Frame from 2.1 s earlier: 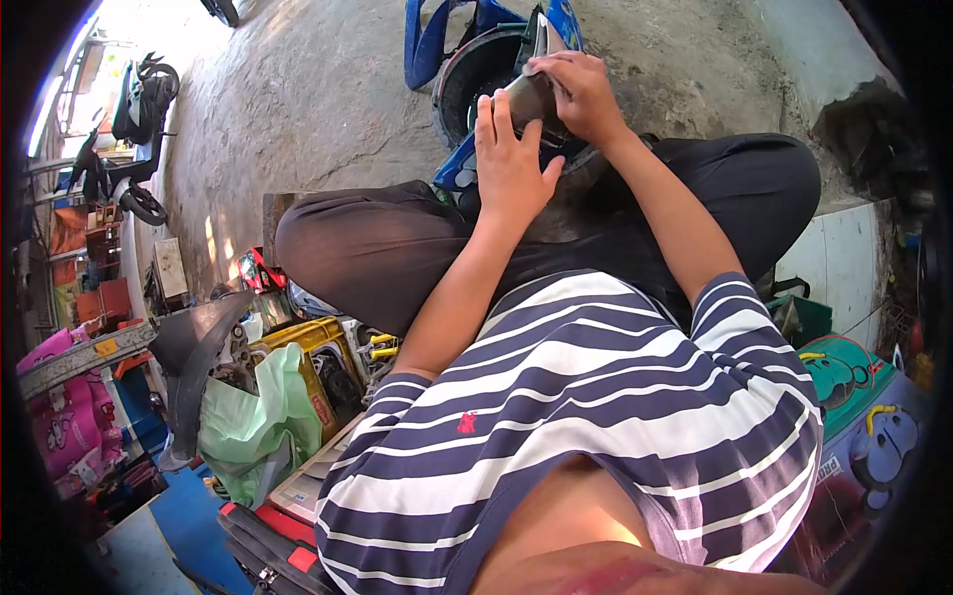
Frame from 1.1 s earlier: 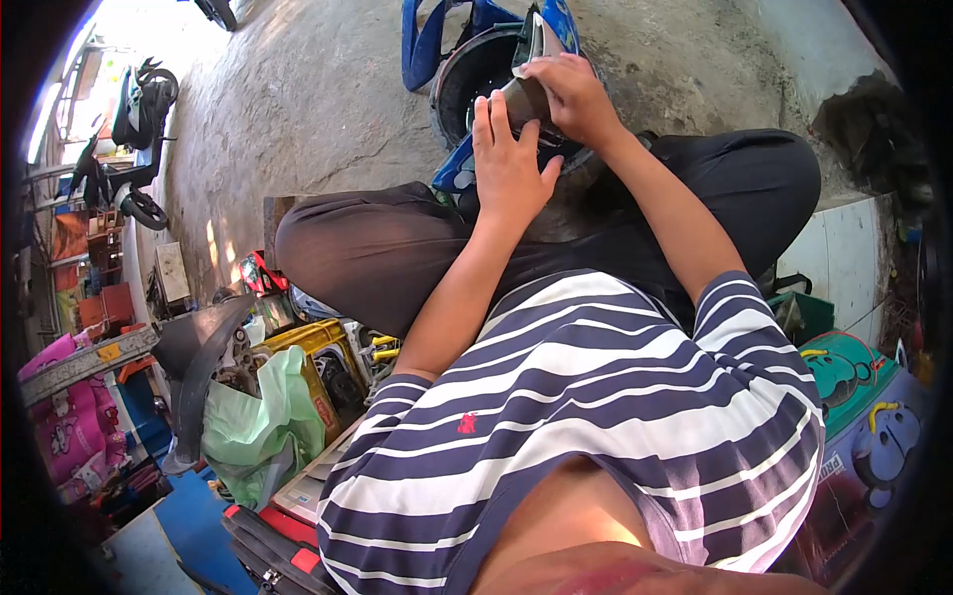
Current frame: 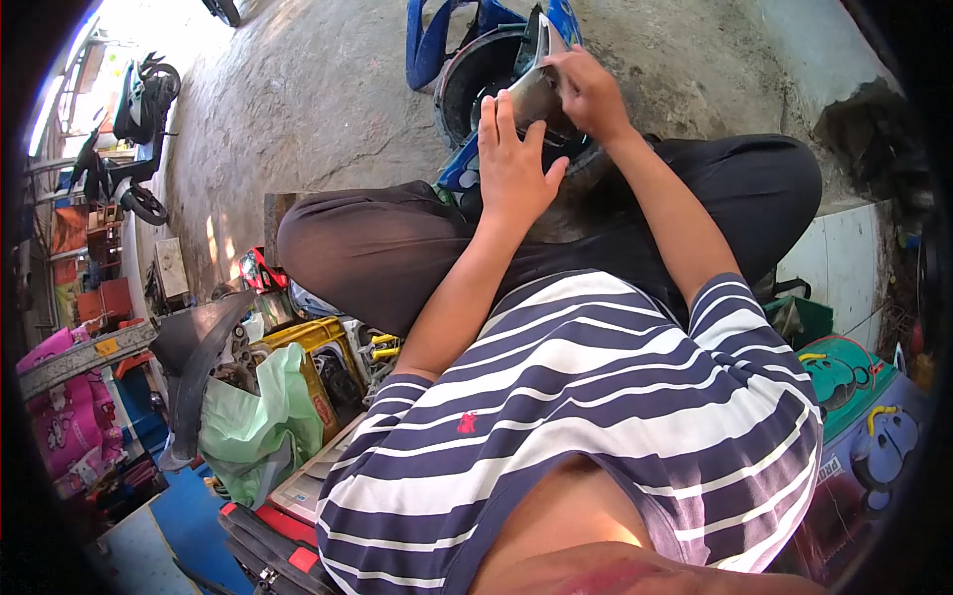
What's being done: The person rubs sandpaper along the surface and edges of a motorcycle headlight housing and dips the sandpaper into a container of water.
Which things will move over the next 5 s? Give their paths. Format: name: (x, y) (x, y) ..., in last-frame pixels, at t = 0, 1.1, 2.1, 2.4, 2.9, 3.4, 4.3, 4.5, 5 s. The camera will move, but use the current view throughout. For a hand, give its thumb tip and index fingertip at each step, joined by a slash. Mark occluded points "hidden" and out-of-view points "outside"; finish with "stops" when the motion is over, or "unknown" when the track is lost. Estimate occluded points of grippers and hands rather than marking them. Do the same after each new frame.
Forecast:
piece of sandpaper: (555, 71) (562, 68) (543, 79) (547, 78) (543, 77) (552, 72) (535, 84) (541, 79) (553, 72)
right hand: (563, 73)/(546, 57) (560, 72)/(543, 58) (553, 87)/(533, 71) (554, 79)/(540, 65) (553, 79)/(537, 65) (555, 75)/(540, 59) (551, 86)/(530, 75) (554, 79)/(536, 65) (557, 72)/(541, 56)

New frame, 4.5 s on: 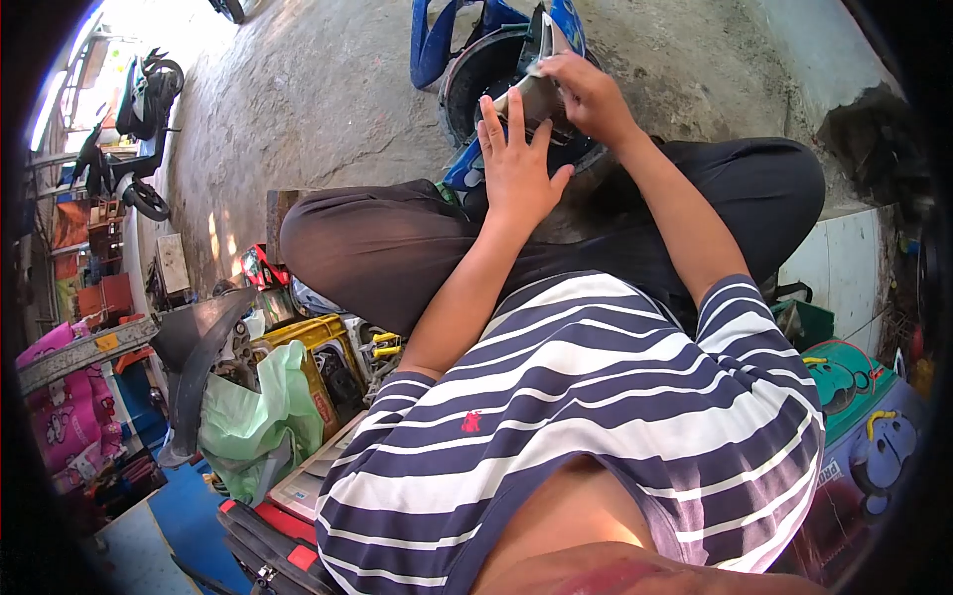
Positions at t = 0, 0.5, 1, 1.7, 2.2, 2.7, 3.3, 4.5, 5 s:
left hand: (565, 169)/(549, 123) (564, 169)/(547, 122) (563, 156)/(520, 99) (562, 152)/(527, 104) (562, 154)/(532, 106) (562, 156)/(537, 109) unknown

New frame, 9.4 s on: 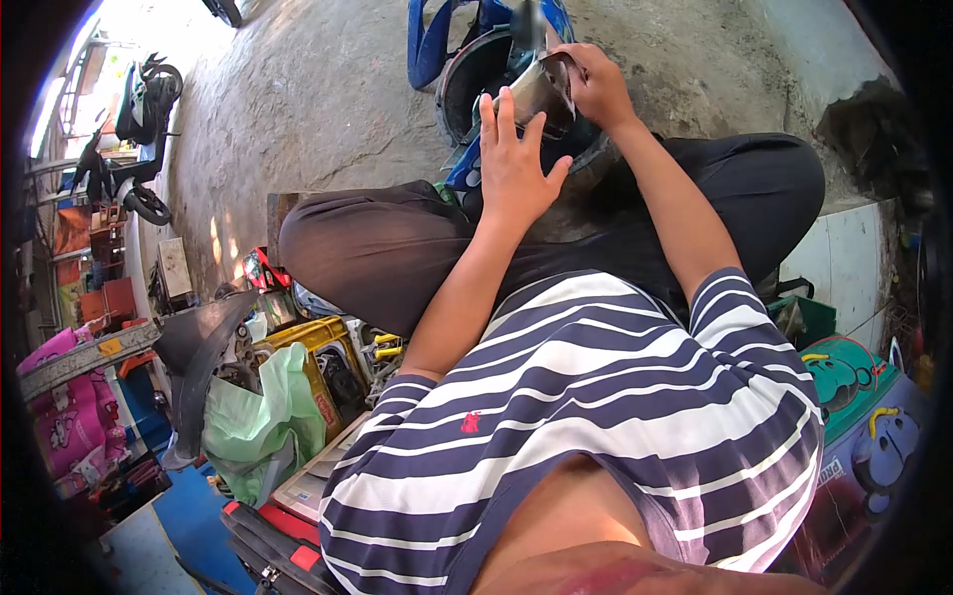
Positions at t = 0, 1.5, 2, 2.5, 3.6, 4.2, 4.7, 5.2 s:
piece of sandpaper: (563, 65) (558, 69) (552, 70) (555, 70) (554, 68) (542, 75) (558, 70) (563, 64)

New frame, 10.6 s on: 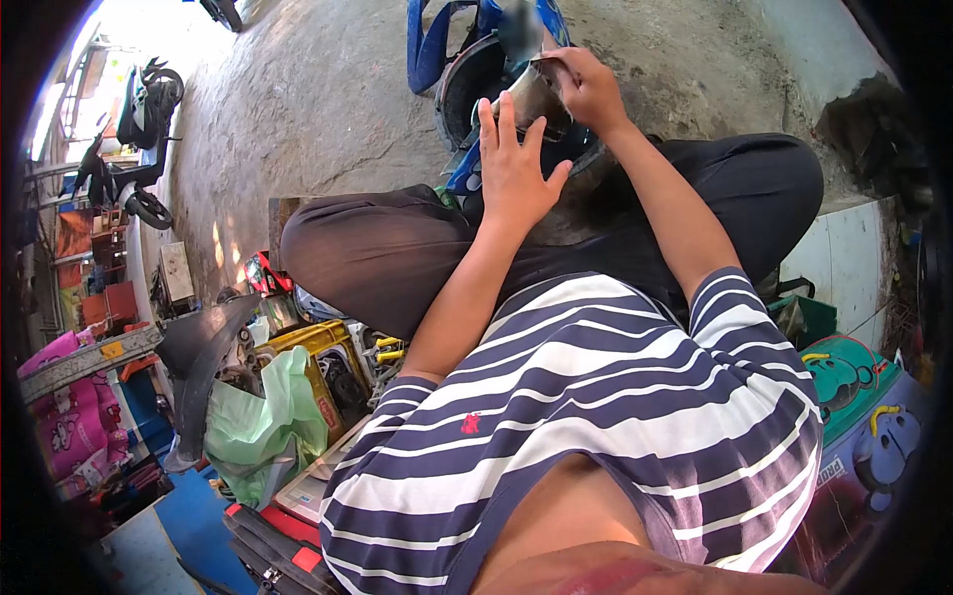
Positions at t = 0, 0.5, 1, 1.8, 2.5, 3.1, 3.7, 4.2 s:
piece of sandpaper: (557, 67) (558, 67) (550, 73) (544, 77) (552, 68) (548, 72) stops

